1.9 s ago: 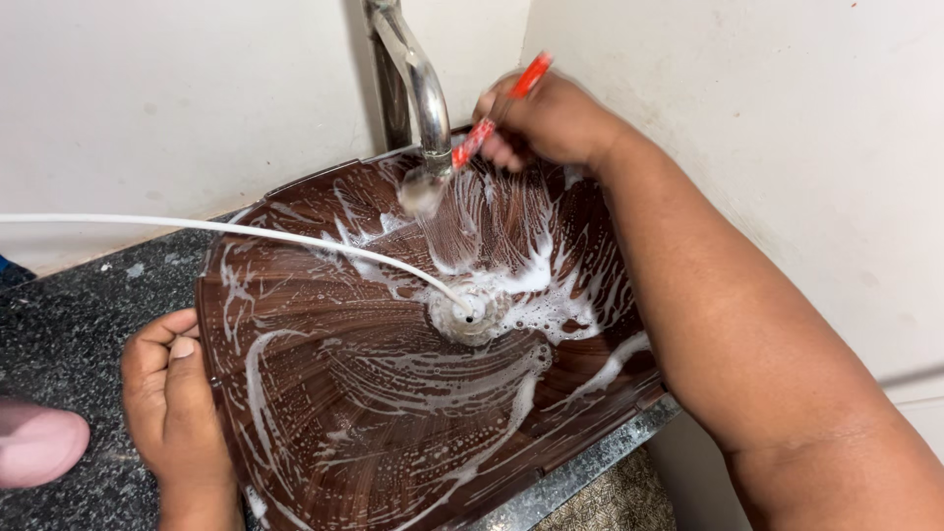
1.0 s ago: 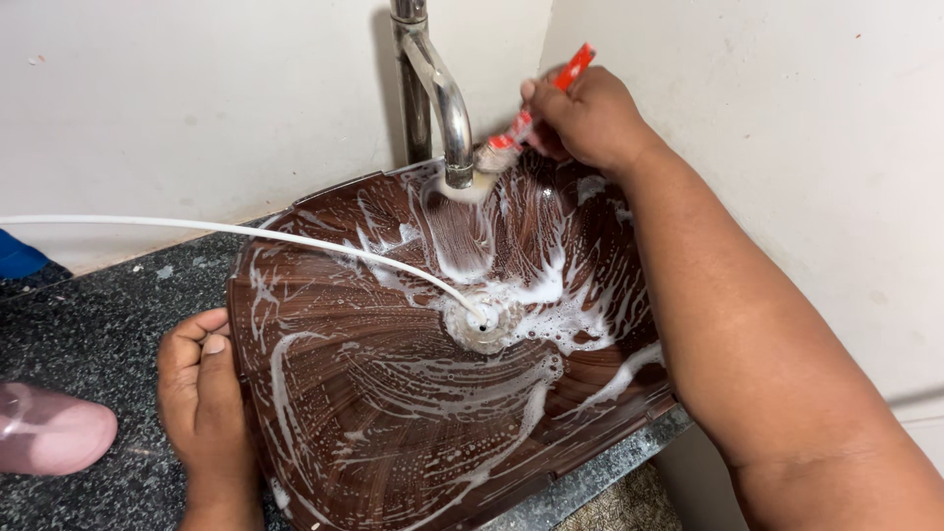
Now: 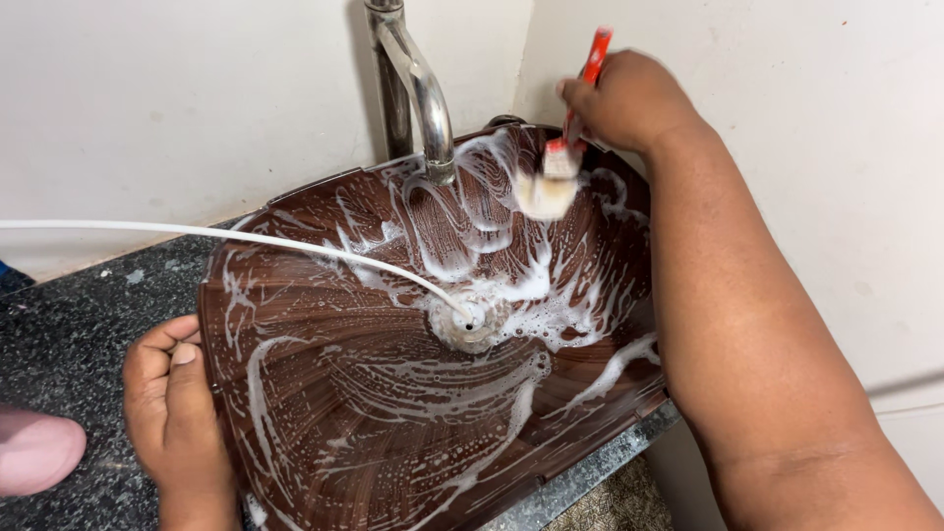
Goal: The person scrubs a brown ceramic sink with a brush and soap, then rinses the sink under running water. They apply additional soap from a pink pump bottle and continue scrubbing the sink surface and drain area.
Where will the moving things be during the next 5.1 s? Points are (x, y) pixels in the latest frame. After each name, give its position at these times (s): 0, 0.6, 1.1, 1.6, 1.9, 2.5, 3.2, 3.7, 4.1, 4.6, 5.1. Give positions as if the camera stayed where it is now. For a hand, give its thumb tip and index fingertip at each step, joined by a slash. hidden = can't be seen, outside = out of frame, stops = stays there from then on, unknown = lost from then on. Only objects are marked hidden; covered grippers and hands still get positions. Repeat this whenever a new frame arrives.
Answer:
red-handled paintbrush: (569, 133) (582, 133) (583, 93) (537, 181) (527, 170) (532, 133) (480, 174) (498, 124) (505, 163) (537, 104) (599, 163)
right hand: (560, 84)/(589, 107) (575, 88)/(602, 119) (594, 32)/(610, 71) (513, 144)/(545, 175) (513, 131)/(539, 164) (525, 98)/(545, 132) (478, 137)/(484, 162) (505, 78)/(511, 116) (497, 128)/(524, 156) (542, 59)/(552, 94) (582, 114)/(607, 118)

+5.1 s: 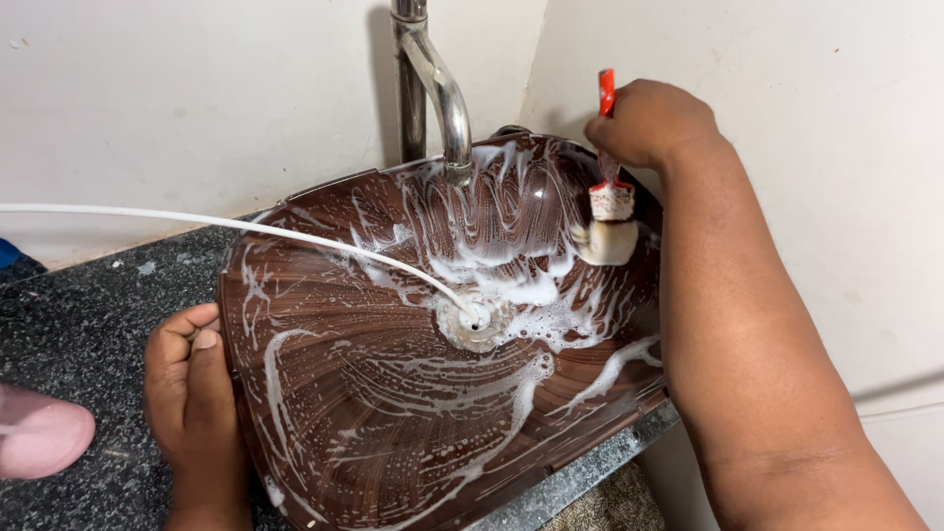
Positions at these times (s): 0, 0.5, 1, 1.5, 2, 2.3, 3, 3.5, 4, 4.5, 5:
red-handled paintbrush: (609, 174) (601, 126) (554, 211) (561, 158) (597, 158) (666, 201) (637, 327) (659, 266) (591, 363) (623, 296) (635, 312)
left hand: (206, 334)/(216, 312) (209, 337)/(217, 315) (208, 335)/(220, 314) (206, 334)/(216, 312) (207, 331)/(215, 308) (213, 327)/(219, 307) (222, 323)/(228, 306) (225, 325)/(229, 308) (221, 328)/(228, 309) (212, 344)/(221, 321) (193, 374)/(194, 355)
right hand: (595, 126)/(618, 131) (591, 82)/(619, 112) (529, 180)/(558, 194) (542, 123)/(568, 144) (589, 146)/(636, 154) (664, 228)/(676, 210) (658, 311)/(655, 300) (674, 284)/(677, 272) (620, 347)/(608, 343) (639, 298)/(648, 298) (649, 313)/(654, 310)

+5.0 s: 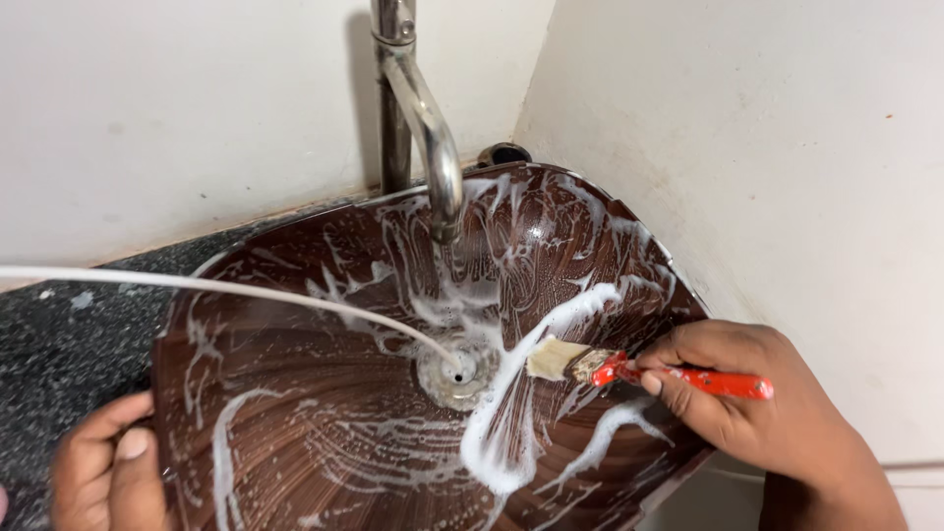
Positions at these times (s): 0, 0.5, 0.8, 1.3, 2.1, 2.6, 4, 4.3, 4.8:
red-handled paintbrush: (631, 372) (626, 464) (698, 456) (713, 393) (614, 480) outside (414, 382) (424, 397) (396, 358)
left hand: (136, 437)/(140, 411) (133, 450)/(133, 426) (150, 423)/(156, 397) (151, 423)/(159, 396) (149, 421)/(158, 395) (151, 420)/(161, 393) (150, 414)/(164, 389) stops
right hand: (647, 376)/(652, 369) (646, 465)/(652, 466) (719, 444)/(725, 438) (740, 386)/(733, 399) (631, 466)/(630, 458) outside (387, 350)/(439, 360) (374, 369)/(430, 378) (361, 335)/(424, 350)

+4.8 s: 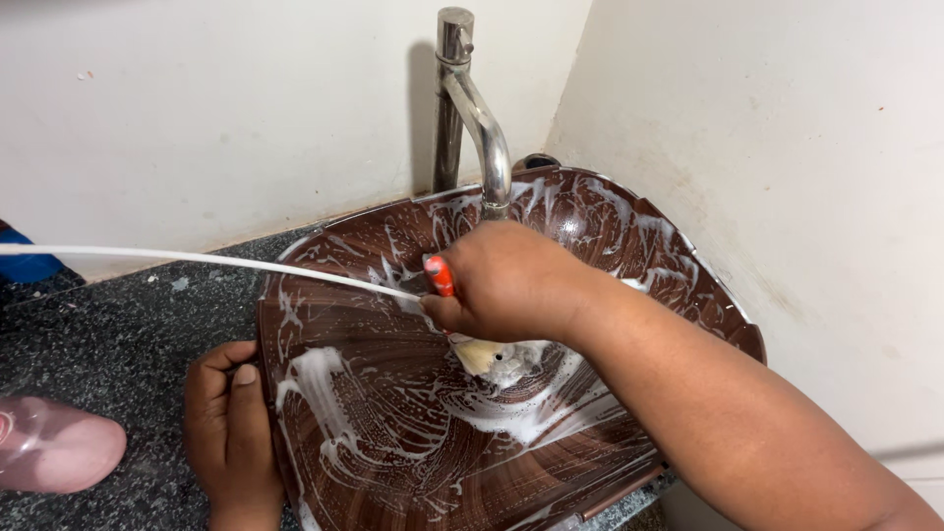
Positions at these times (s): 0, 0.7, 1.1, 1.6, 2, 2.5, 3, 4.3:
red-handled paintbrush: (459, 324) (497, 328) (457, 314) (473, 351) (475, 326) (482, 341) (498, 317) (460, 337)
right hand: (430, 304)/(482, 319) (468, 324)/(513, 334) (426, 307)/(486, 324) (450, 337)/(508, 357) (447, 324)/(499, 338) (457, 326)/(503, 335) (470, 302)/(522, 318) (432, 335)/(487, 342)

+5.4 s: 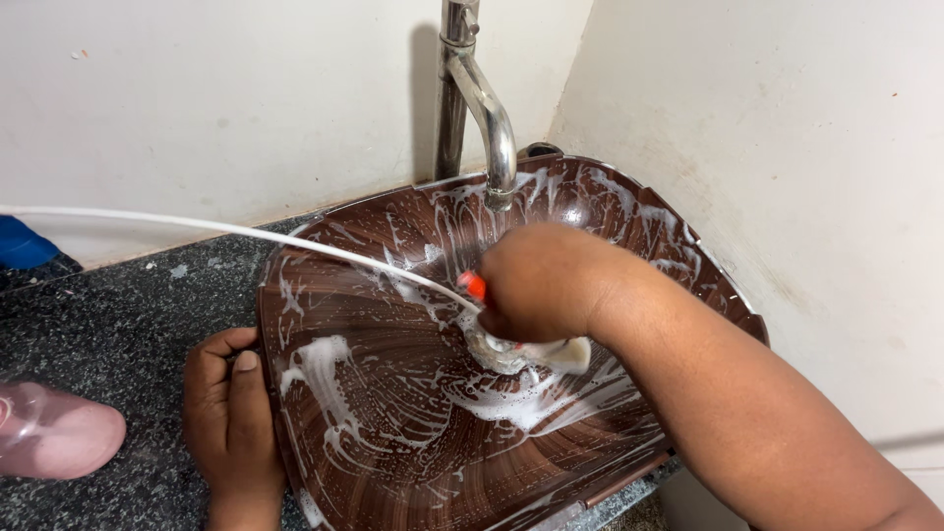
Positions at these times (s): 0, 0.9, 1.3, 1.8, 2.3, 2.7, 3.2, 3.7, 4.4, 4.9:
red-handled paintbrush: (519, 332) (364, 355) (379, 382) (367, 330) (362, 306) (368, 306) (370, 282) (371, 347) (401, 374) (457, 431)
right hand: (472, 315)/(523, 331) (384, 386)/(370, 371) (381, 386)/(378, 378) (378, 369)/(357, 344) (367, 352)/(354, 320) (370, 350)/(366, 321) (368, 325)/(366, 288) (368, 362)/(370, 349) (400, 374)/(398, 379) (434, 421)/(439, 444)

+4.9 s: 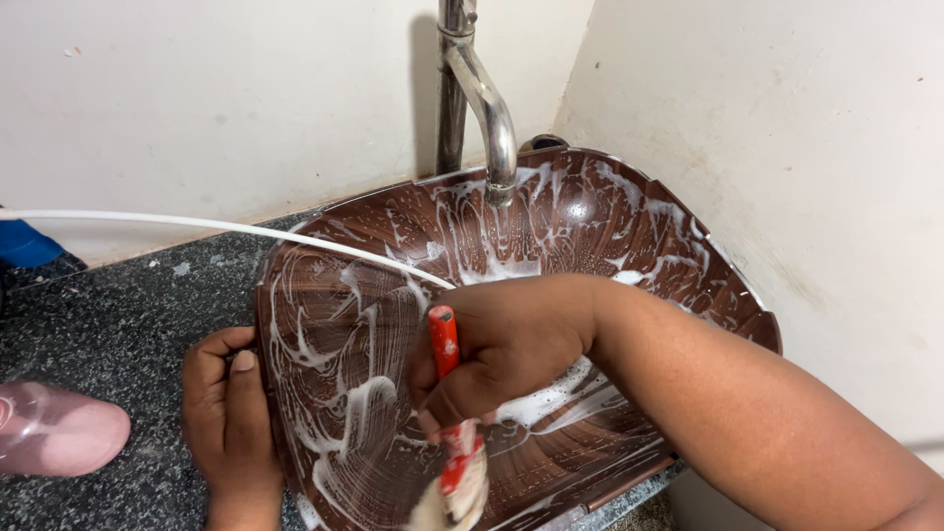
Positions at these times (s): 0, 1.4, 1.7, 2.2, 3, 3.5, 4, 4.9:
red-handled paintbrush: (456, 428) (412, 351) (425, 331) (492, 386) (483, 358) (486, 367) (432, 442) (368, 389)
right hand: (432, 418)/(438, 441) (408, 340)/(421, 351) (423, 328)/(425, 335) (447, 366)/(470, 368) (437, 344)/(483, 349) (448, 359)/(487, 358) (385, 448)/(385, 465) (375, 396)/(351, 401)

